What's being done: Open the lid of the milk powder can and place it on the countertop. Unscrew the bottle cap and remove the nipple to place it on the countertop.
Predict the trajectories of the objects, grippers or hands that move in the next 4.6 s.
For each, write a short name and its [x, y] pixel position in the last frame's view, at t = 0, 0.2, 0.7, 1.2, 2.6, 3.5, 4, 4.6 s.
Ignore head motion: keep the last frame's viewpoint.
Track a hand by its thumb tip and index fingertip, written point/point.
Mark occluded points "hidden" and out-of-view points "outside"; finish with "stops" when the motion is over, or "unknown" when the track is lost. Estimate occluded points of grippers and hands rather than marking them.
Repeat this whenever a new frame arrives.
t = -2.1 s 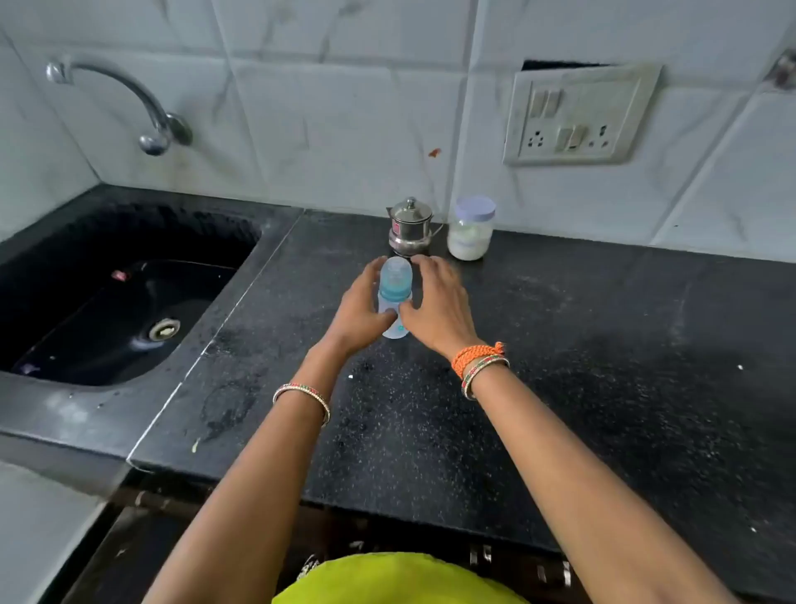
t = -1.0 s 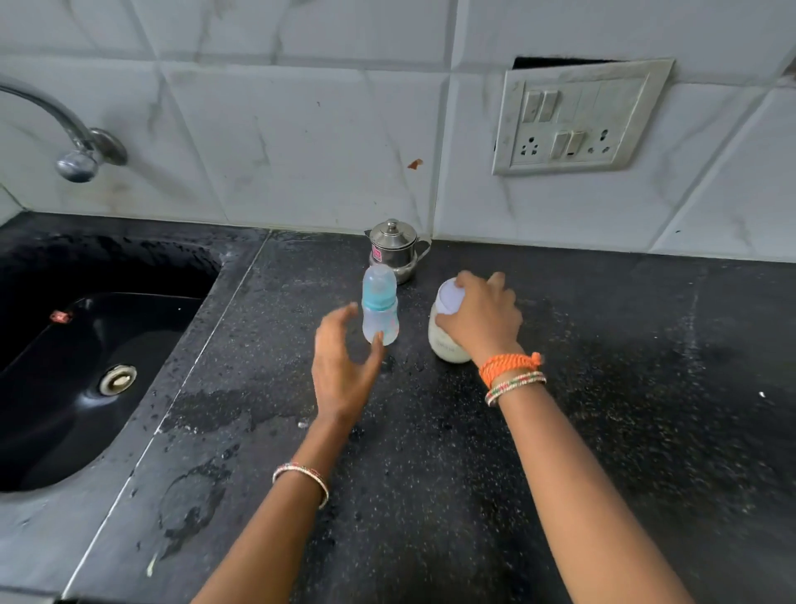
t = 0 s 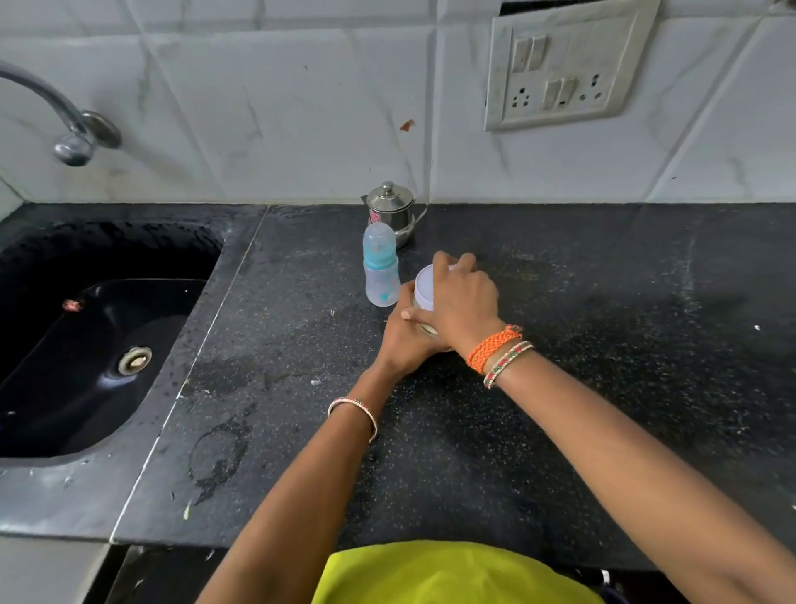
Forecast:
clear jar of milk powder: [432, 319] [432, 321] [443, 326] [443, 323] [456, 308] [479, 278] stops
lavender jar lid: [434, 286] [437, 285] [441, 297] [436, 295] [453, 267] [465, 350] [481, 357] [481, 357]
left hand: [466, 339]/[430, 286] [460, 342]/[431, 291] [455, 350]/[443, 292] [458, 349]/[438, 291] [469, 337]/[433, 297] [406, 333]/[420, 322] [367, 304]/[359, 282] [394, 285]/[377, 264]
right hand: [401, 313]/[447, 260] [402, 295]/[452, 261] [442, 321]/[416, 279] [437, 314]/[410, 284] [434, 290]/[445, 250] [452, 351]/[472, 339] [414, 270]/[431, 269] [376, 269]/[362, 250]

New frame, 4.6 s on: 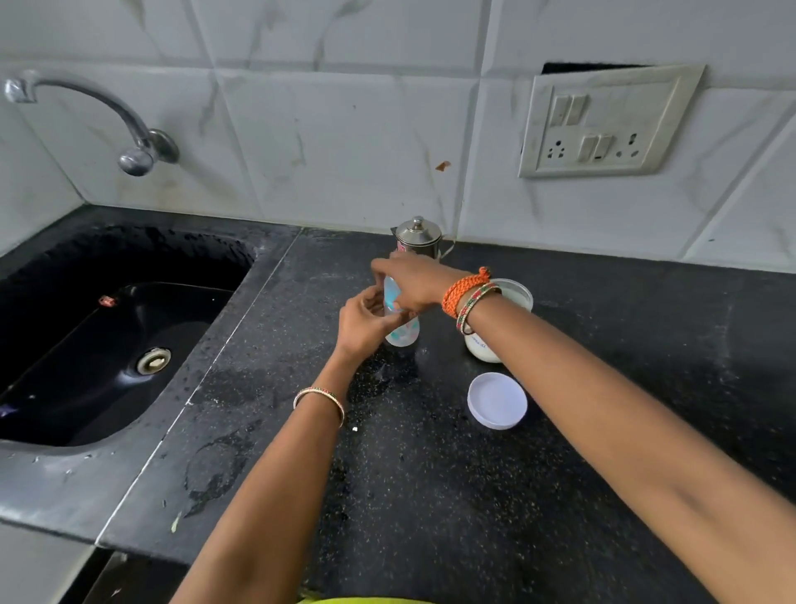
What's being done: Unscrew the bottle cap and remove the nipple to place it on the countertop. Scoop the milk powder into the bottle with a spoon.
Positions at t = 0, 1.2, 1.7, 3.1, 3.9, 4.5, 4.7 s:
translucent baby bottle: [402, 325] [373, 337] [374, 340] [384, 352] [390, 356] stops
clear dome bottle cap: [396, 276] [418, 336] [424, 332] stops
bottle nipple with teal ring: [393, 294] [370, 305] [367, 307] [426, 355] [434, 380] stops
left hand: [413, 317]/[398, 295] [385, 330]/[369, 301] [387, 342]/[377, 319] [395, 366]/[385, 331] [410, 270]/[407, 242] [452, 279]/[469, 259] [457, 288]/[471, 262]
right hand: [397, 299]/[385, 279] [377, 305]/[390, 280] [358, 326]/[365, 305] [414, 375]/[420, 339] [508, 294]/[524, 294] [517, 290]/[528, 282] [533, 275]/[532, 271]

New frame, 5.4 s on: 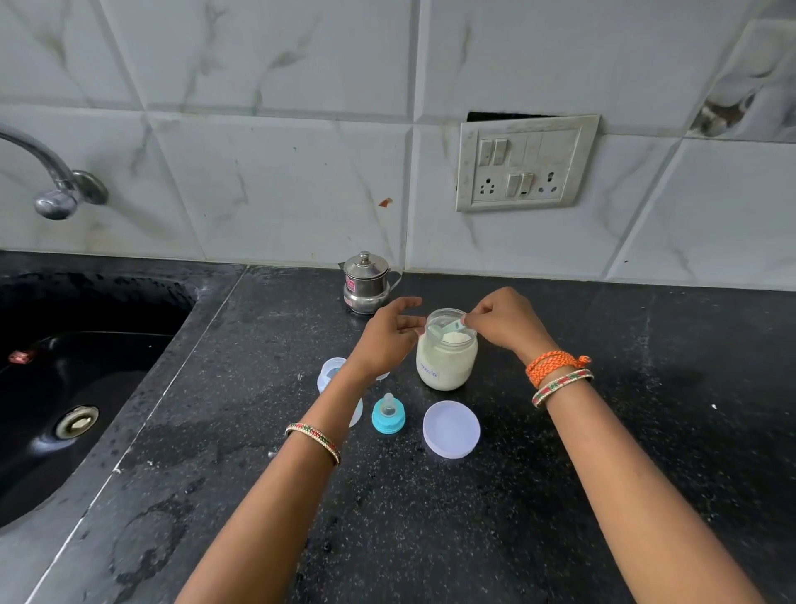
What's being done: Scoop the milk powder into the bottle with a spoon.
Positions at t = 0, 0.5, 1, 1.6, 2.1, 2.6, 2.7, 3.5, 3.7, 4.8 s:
small light-blue measuring spoon: [454, 328] [462, 327] [467, 328] [465, 326] [464, 328] [420, 312] [392, 327] [350, 368] [345, 372] [342, 372]
left hand: [414, 335]/[418, 301] [416, 339]/[417, 307] [418, 343]/[418, 309] [417, 344]/[419, 309] [416, 344]/[416, 310] [335, 325]/[345, 293] [309, 347]/[320, 314] [353, 410]/[344, 372] stops
right hand: [464, 320]/[471, 333] [489, 316]/[486, 326] [500, 316]/[492, 322] [492, 319]/[490, 330] [494, 323]/[490, 331] [453, 312]/[446, 321] [424, 323]/[419, 333] [370, 354]/[372, 366] [372, 374]/[364, 375] [381, 388]/[359, 370]

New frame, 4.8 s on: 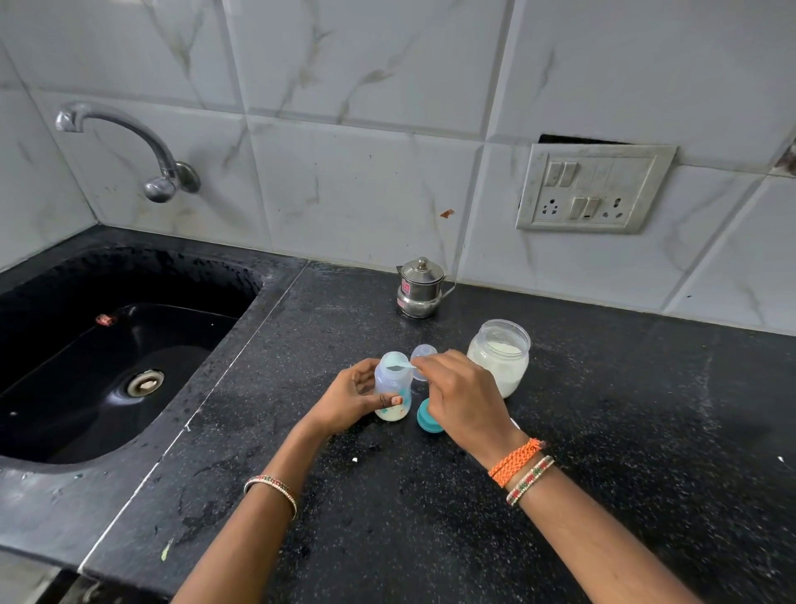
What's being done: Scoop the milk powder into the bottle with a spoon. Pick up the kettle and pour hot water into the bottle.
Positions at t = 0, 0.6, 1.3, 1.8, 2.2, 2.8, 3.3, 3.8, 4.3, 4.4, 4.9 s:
small light-blue measuring spoon: [400, 365] [422, 349] [500, 338] hidden hidden hidden hidden hidden hidden hidden hidden
small steel kettle: [420, 289] [420, 289] [420, 289] [420, 289] [422, 285] [422, 288] [422, 292] [448, 322] [468, 362] [470, 366] [459, 372]
left hand: [398, 404]/[397, 369] [398, 408]/[398, 361] [434, 333]/[453, 291] [391, 313]/[405, 286] [385, 294]/[377, 269] [404, 295]/[386, 274] [415, 298]/[410, 268] [434, 330]/[430, 290] [413, 405]/[384, 368] [414, 397]/[391, 367] [406, 390]/[393, 353]
right hand: [435, 386]/[417, 365] [461, 352]/[446, 347] [518, 333]/[519, 337] [503, 292]/[508, 286] [430, 289]/[452, 282] [443, 286]/[439, 288] [462, 285]/[457, 287] [466, 311]/[472, 308] [476, 354]/[522, 363] [478, 361]/[522, 367] [463, 357]/[508, 353]

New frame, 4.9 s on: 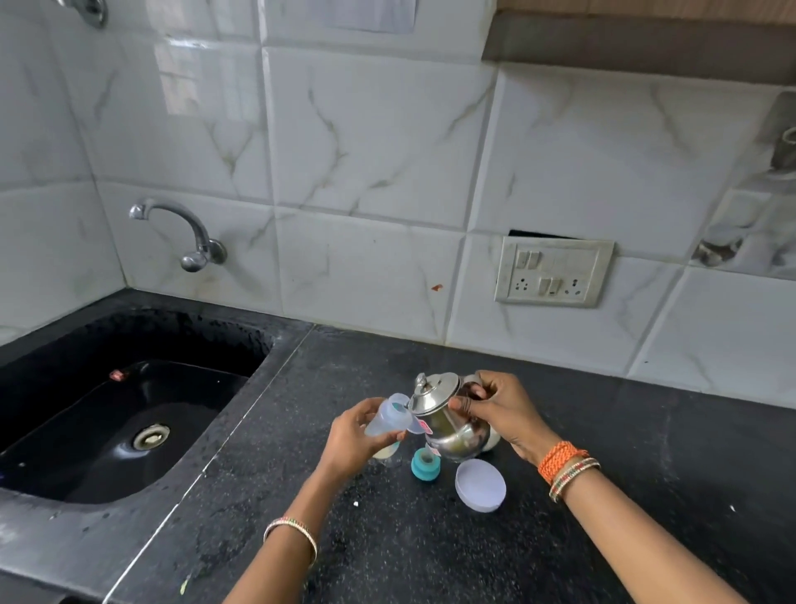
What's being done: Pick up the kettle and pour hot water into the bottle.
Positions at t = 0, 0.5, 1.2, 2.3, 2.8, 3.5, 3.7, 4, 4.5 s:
translucent baby bottle: [389, 425] [384, 425] [382, 426] [384, 434] [386, 439] [387, 446] stops
small steel kettle: [448, 416] [440, 407] [438, 402] [437, 404] [440, 408] [438, 410] stops
left hand: [404, 435]/[392, 403] [399, 434]/[385, 404] [397, 436]/[384, 404] [398, 446]/[385, 412] [400, 452]/[386, 416] [400, 458]/[385, 421] stops
right hand: [451, 405]/[486, 401] [435, 392]/[457, 385] [431, 389]/[457, 382] [429, 390]/[458, 379] [431, 396]/[459, 384] [430, 401]/[453, 388] stops

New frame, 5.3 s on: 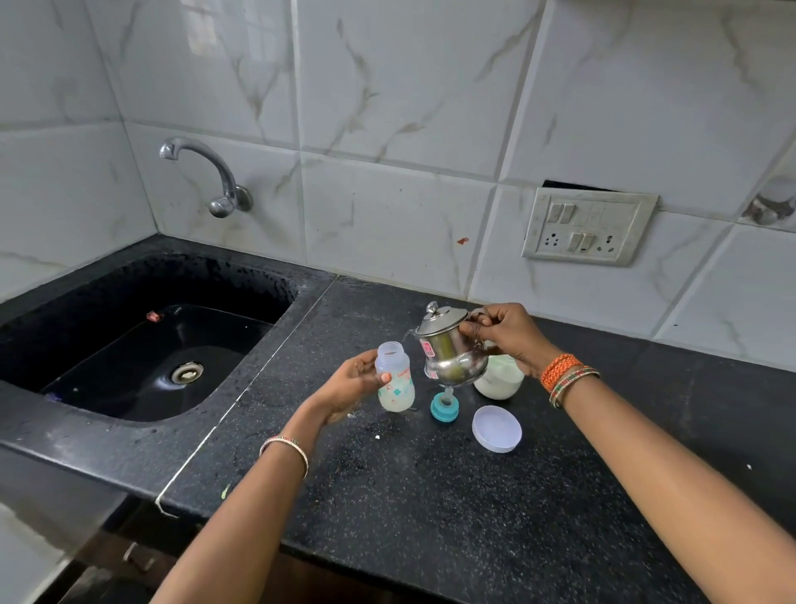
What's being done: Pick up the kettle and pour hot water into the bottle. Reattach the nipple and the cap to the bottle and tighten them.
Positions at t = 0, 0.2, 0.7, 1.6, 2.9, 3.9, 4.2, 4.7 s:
translucent baby bottle: [394, 377] [390, 388] [395, 389] [393, 388] [394, 389] [394, 389] [394, 390] [393, 398]
bottle nipple with teal ring: [444, 406] [444, 406] [444, 406] [444, 406] [444, 406] [442, 407] [426, 357] [393, 367]
small steel kettle: [450, 345] [451, 344] [447, 362] [447, 355] [446, 288] [443, 297] stops
left hand: [390, 383]/[395, 358] [387, 394]/[392, 368] [392, 399]/[396, 368] [393, 399]/[396, 368] [422, 275]/[426, 281] [376, 345]/[380, 327] [390, 403]/[385, 363] [400, 403]/[397, 375]
right hand: [462, 329]/[488, 329] [465, 329]/[487, 330] [450, 345]/[473, 339] [446, 336]/[469, 329] [462, 283]/[467, 276] [438, 420]/[437, 389] [425, 370]/[420, 344] [394, 377]/[385, 358]

